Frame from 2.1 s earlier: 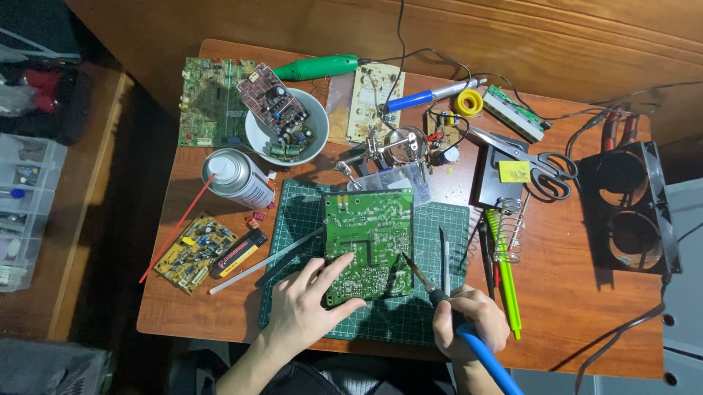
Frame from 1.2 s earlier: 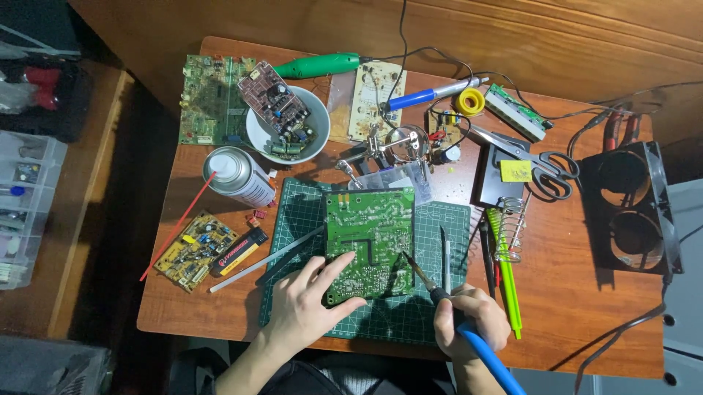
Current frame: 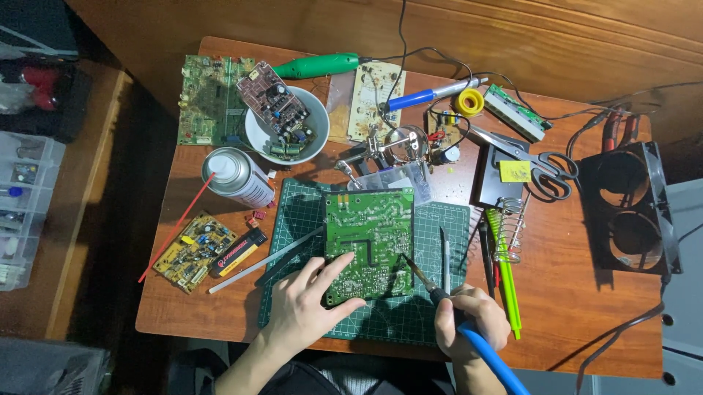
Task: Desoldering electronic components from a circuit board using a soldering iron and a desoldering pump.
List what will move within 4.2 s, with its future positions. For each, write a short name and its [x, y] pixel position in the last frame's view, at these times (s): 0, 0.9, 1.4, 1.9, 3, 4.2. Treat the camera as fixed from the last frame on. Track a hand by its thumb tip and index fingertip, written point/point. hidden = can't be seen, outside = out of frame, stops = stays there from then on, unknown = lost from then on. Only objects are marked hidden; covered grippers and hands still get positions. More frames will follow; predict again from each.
right hand: [447, 299]/[450, 305] [453, 299]/[455, 303] [446, 298]/[449, 302] [452, 299]/[456, 305] [460, 308]/[461, 313] [445, 299]/[448, 310]

